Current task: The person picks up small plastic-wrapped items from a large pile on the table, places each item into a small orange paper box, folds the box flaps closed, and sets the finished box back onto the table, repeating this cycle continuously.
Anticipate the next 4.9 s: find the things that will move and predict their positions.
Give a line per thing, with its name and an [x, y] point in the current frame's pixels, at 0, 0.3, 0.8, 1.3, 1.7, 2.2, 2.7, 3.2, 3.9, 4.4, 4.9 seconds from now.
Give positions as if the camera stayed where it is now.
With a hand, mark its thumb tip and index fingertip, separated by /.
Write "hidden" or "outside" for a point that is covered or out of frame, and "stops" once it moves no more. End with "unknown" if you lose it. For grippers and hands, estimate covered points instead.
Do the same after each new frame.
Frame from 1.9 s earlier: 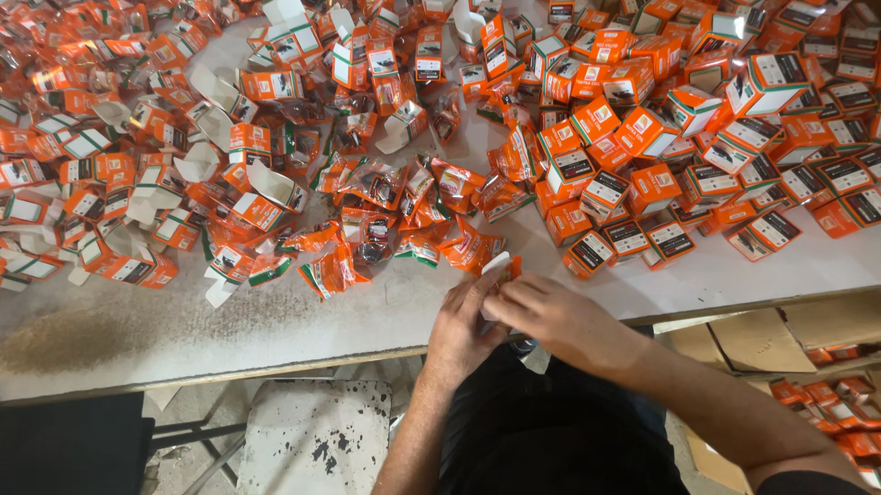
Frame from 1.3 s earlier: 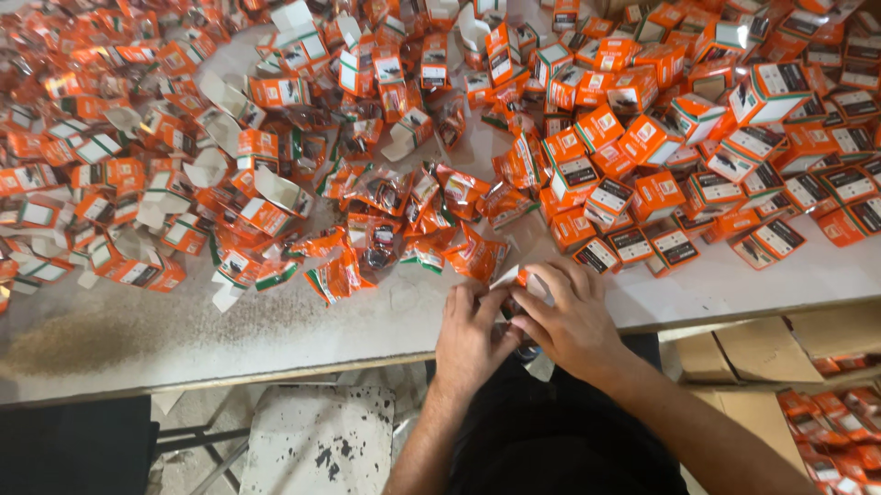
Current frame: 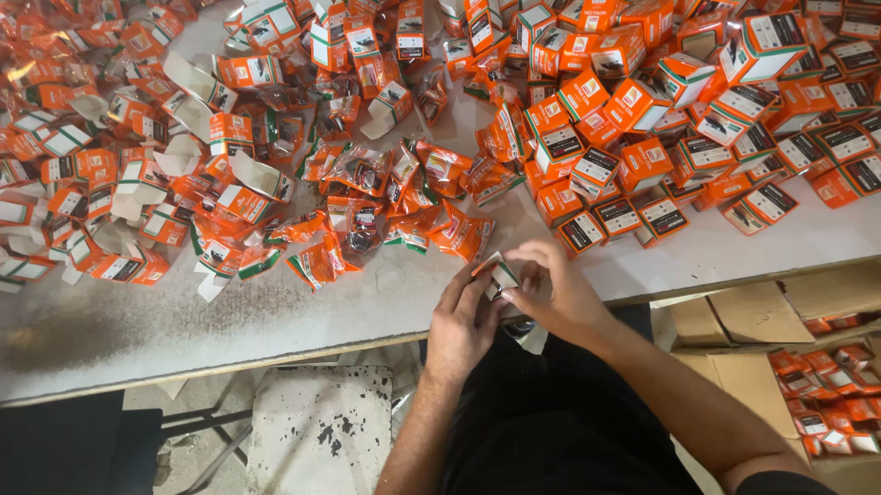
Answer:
small orange paper box: [497, 279] [502, 286] [501, 290] [503, 290] [568, 242] hidden hidden hidden hidden hidden hidden
orange plastic-wrapped item: [461, 232] [461, 232] [461, 232] [461, 232] [461, 232] [461, 232] [461, 232] [461, 232] [501, 279] [549, 273] [552, 272]
left hand: [505, 301]/[490, 269] [500, 306]/[485, 280] [508, 309]/[489, 280] [500, 312]/[500, 293] [490, 307]/[487, 282] outside [358, 8]/outside [420, 120]/[427, 85] [393, 154]/[371, 129] [510, 307]/[503, 269] [491, 320]/[513, 282]
right hand: [509, 292]/[520, 246] [509, 286]/[488, 268] [512, 301]/[498, 280] [523, 306]/[498, 285] [578, 262]/[572, 233] [687, 231]/[693, 212] unknown

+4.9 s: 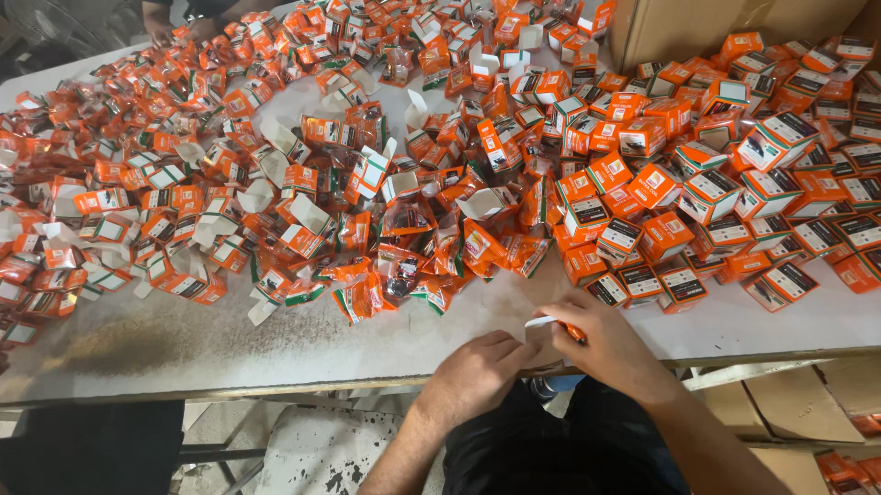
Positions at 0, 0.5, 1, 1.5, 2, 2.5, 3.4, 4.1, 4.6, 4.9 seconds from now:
small orange paper box: [538, 337] [529, 345] [525, 329] [524, 330] [524, 331] [520, 320] [514, 352] [515, 346] [555, 339] [699, 256]
orange plastic-wrapped item: [574, 331] [565, 334] [554, 337] [529, 341] [525, 337] [522, 318] hidden hidden hidden hidden
left hand: [512, 374]/[536, 338] [533, 381]/[516, 345] [531, 363]/[515, 314] [532, 366]/[522, 325] [532, 362]/[510, 341] [525, 350]/[517, 331] [505, 370]/[503, 349] [511, 364]/[510, 352] [480, 365]/[481, 343] [446, 302]/[437, 275]
right hand: [556, 333]/[542, 308] [547, 328]/[544, 304] [543, 361]/[560, 320] [540, 367]/[530, 324] [531, 326]/[530, 317] [548, 341]/[547, 308] [531, 370]/[514, 336] [521, 368]/[516, 346] [571, 358]/[556, 346] [692, 289]/[695, 263]

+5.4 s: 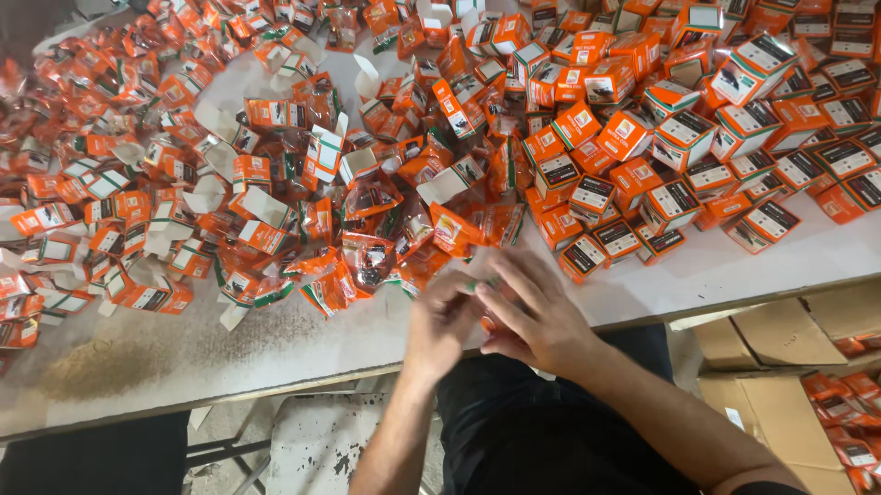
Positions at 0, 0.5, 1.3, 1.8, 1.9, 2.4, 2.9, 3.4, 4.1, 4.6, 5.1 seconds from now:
small orange paper box: [449, 183] [455, 182] [495, 314] [502, 298] [503, 294] [491, 289] [496, 291] [495, 295] [503, 296] [509, 313] [504, 306]
orange plastic-wrapped item: [482, 308] [490, 292] [520, 300] [540, 305] [553, 309] [530, 308] [508, 307] hidden hidden hidden hidden
left hand: [479, 296]/[481, 288] [463, 195]/[452, 188] [466, 354]/[476, 334] [506, 326]/[491, 295] [509, 321]/[493, 284] [513, 324]/[496, 281] [512, 328]/[497, 287] [507, 327]/[492, 299] [508, 330]/[501, 309] [500, 335]/[481, 310] [504, 332]/[503, 320]
right hand: [490, 346]/[488, 292] [477, 323]/[488, 287] [504, 317]/[502, 289] [516, 318]/[524, 282] [537, 323]/[543, 283] [506, 328]/[504, 295] [517, 314]/[500, 284] [503, 329]/[503, 296] [516, 309]/[512, 287] [511, 338]/[503, 313] [518, 341]/[505, 315]

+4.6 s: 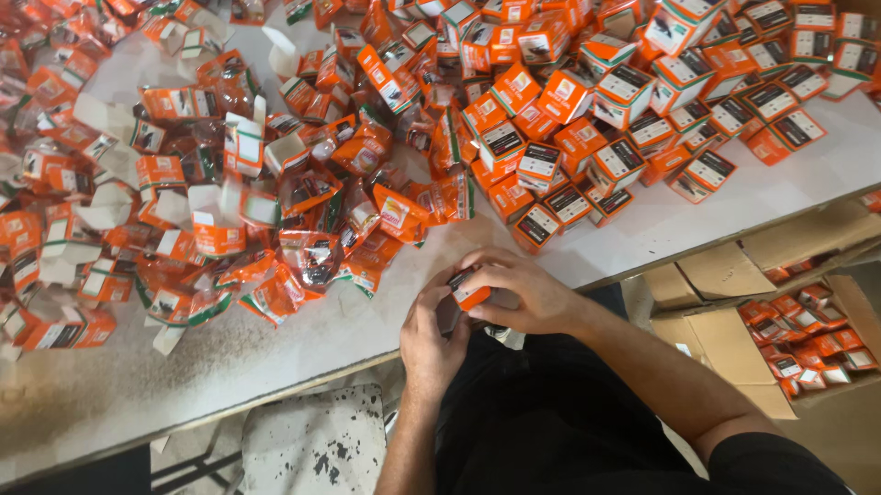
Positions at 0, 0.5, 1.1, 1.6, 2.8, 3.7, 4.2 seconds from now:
small orange paper box: [471, 292] [467, 285] outside hidden hidden hidden hidden
small orange paper box: [286, 154] [286, 154] [286, 154] [267, 133] [468, 288] [468, 278] [469, 276]
orange plastic-wrapped item: hidden hidden hidden hidden [495, 277] [511, 276] [521, 276]
left hand: [466, 313]/[443, 291] [469, 310]/[466, 298] [371, 237]/[353, 207] [296, 141]/[287, 116] [461, 313]/[459, 290] [482, 303]/[462, 264] [487, 304]/[457, 264]
right hand: [476, 315]/[465, 292] [484, 316]/[468, 293] [704, 73]/[697, 48] [433, 296]/[433, 264] [478, 271]/[480, 258] [509, 295]/[493, 278] [495, 267]/[491, 255]

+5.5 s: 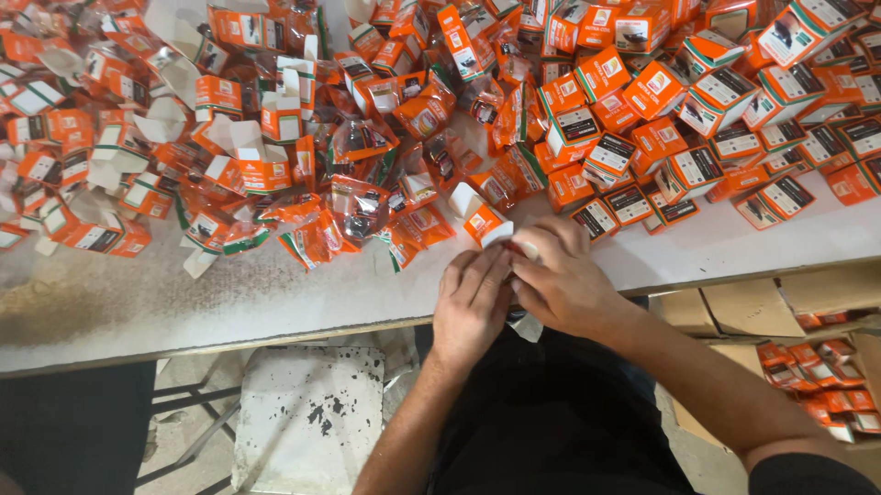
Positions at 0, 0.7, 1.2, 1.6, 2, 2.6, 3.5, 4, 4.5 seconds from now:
small orange paper box: [507, 250] [515, 255] [511, 264] [504, 274] [507, 271] hidden hidden hidden hidden
small orange paper box: [480, 219] [480, 219] [480, 219] [480, 219] [480, 219] [480, 219] [505, 230] [534, 273] [532, 271]
orange plastic-wrapped item: [418, 232] [418, 232] [418, 232] [418, 232] [418, 232] [460, 263] [494, 263] [511, 263] [494, 253]
left hand: [506, 289]/[505, 254] [514, 289]/[508, 272] [512, 292]/[498, 273] [503, 289]/[480, 270] [507, 293]/[499, 281] [449, 283]/[445, 254] [469, 233]/[460, 189] [493, 293]/[497, 239] [456, 295]/[479, 262]
right hand: [516, 286]/[512, 258] [523, 260]/[525, 231] [519, 266]/[500, 249] [513, 290]/[501, 260] [522, 302]/[502, 275] [486, 290]/[473, 250] [461, 320]/[443, 309] [488, 274]/[492, 243] [494, 269]/[487, 241]

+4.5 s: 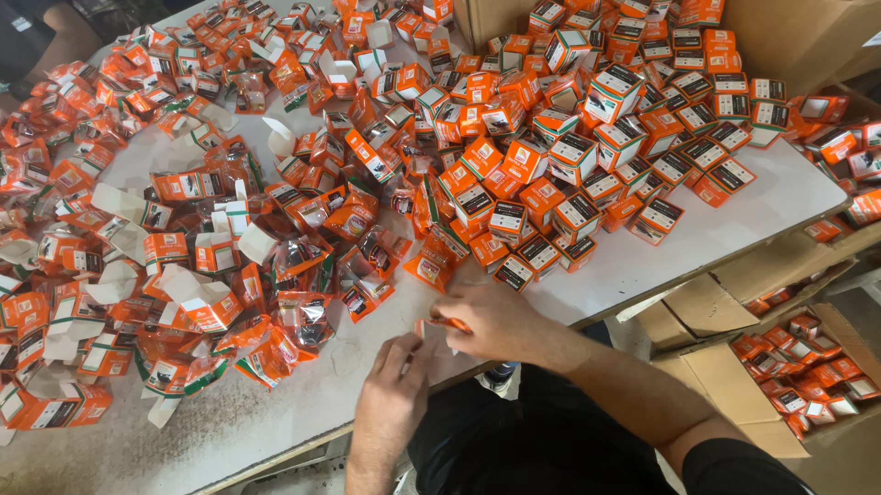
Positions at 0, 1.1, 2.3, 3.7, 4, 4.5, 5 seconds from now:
small orange paper box: [434, 341] [422, 336] [412, 333] [417, 350] [412, 346] [453, 279] hidden
orange plastic-wrapped item: [449, 322] [485, 327] hidden hidden hidden hidden hidden
orange plastic-wrapped item: [431, 265] [431, 265] [431, 265] [431, 265] [431, 265] [431, 265] [423, 303]
left hand: [422, 372]/[433, 335] [466, 353]/[434, 320] [461, 367]/[447, 337] [452, 365]/[428, 350] [464, 359]/[435, 343] [367, 325]/[349, 297] [298, 259]/[279, 242]
right hand: [451, 337]/[438, 313] [500, 316]/[493, 321] [461, 366]/[442, 328] [472, 372]/[450, 340] [463, 351]/[448, 335] [499, 293]/[488, 263] [413, 326]/[406, 277]

